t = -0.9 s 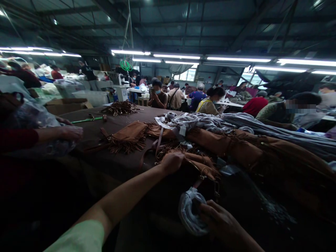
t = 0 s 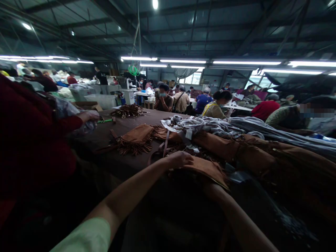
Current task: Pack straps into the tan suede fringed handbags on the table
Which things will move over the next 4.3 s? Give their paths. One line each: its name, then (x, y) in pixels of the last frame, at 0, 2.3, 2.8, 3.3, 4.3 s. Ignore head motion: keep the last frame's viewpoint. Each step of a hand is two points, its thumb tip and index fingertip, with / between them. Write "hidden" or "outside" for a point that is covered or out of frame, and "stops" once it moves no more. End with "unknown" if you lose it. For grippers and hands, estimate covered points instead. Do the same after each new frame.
tan suede fringed handbag: (136, 137) (143, 134) (139, 133) (192, 167) (206, 172)
left hand: (191, 163)/(192, 161) (143, 141)/(137, 139) (139, 120)/(136, 122) (206, 153)/(204, 161) (171, 173)/(167, 174)

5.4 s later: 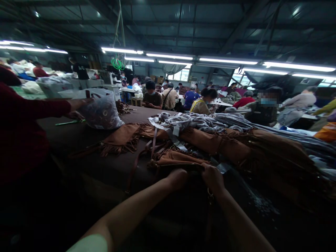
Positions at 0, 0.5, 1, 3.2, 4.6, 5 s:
left hand: (191, 180)/(191, 181) (200, 179)/(203, 175) unknown
right hand: (203, 167)/(200, 167) (201, 168)/(199, 167) (203, 169)/(197, 161) (209, 190)/(210, 191) (202, 190)/(201, 186) (199, 174)/(198, 173)

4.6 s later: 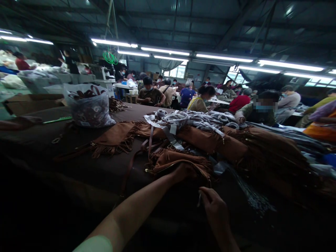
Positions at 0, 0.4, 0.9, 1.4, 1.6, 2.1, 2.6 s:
thin plastic tag string: (200, 199) hidden hidden hidden (193, 163) stops
left hand: (199, 176)/(197, 174) (195, 171)/(197, 171) (194, 160)/(195, 168) (191, 161)/(190, 165) (190, 160)/(189, 160) (191, 158)/(191, 159) (195, 164)/(194, 168)
right hand: (202, 192)/(200, 188) (198, 175)/(196, 174) (197, 170)/(196, 168) (197, 164)/(196, 166) stops

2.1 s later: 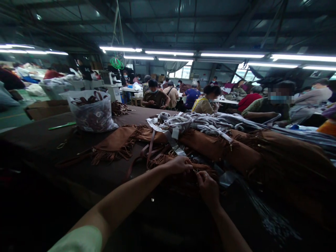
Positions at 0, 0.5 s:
left hand: (193, 168)/(193, 169) (196, 175)/(196, 179)

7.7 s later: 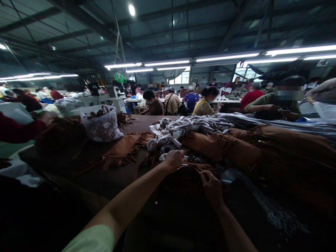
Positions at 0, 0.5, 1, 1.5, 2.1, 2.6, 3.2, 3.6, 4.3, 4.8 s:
left hand: (186, 161)/(183, 160) (196, 163)/(198, 162) (196, 167)/(198, 167) (203, 166)/(202, 166) (203, 166)/(202, 163) (206, 167)/(205, 166) (204, 169)/(205, 168) (204, 170)/(205, 168) (204, 166)/(204, 165) (204, 170)/(201, 165)
right hand: (201, 173)/(200, 174) (198, 168)/(196, 170) (197, 168)/(196, 171) (202, 170)/(201, 172) (208, 160)/(212, 159) (203, 159)/(204, 159) (203, 161)/(203, 162) (203, 160)/(204, 163) (204, 163)/(205, 164) (203, 167)/(202, 166)

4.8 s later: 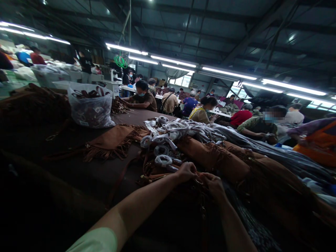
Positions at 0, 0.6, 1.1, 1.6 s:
right hand: (200, 175)/(198, 174) (199, 179)/(198, 179) (197, 180)/(196, 180) (197, 180)/(193, 181)

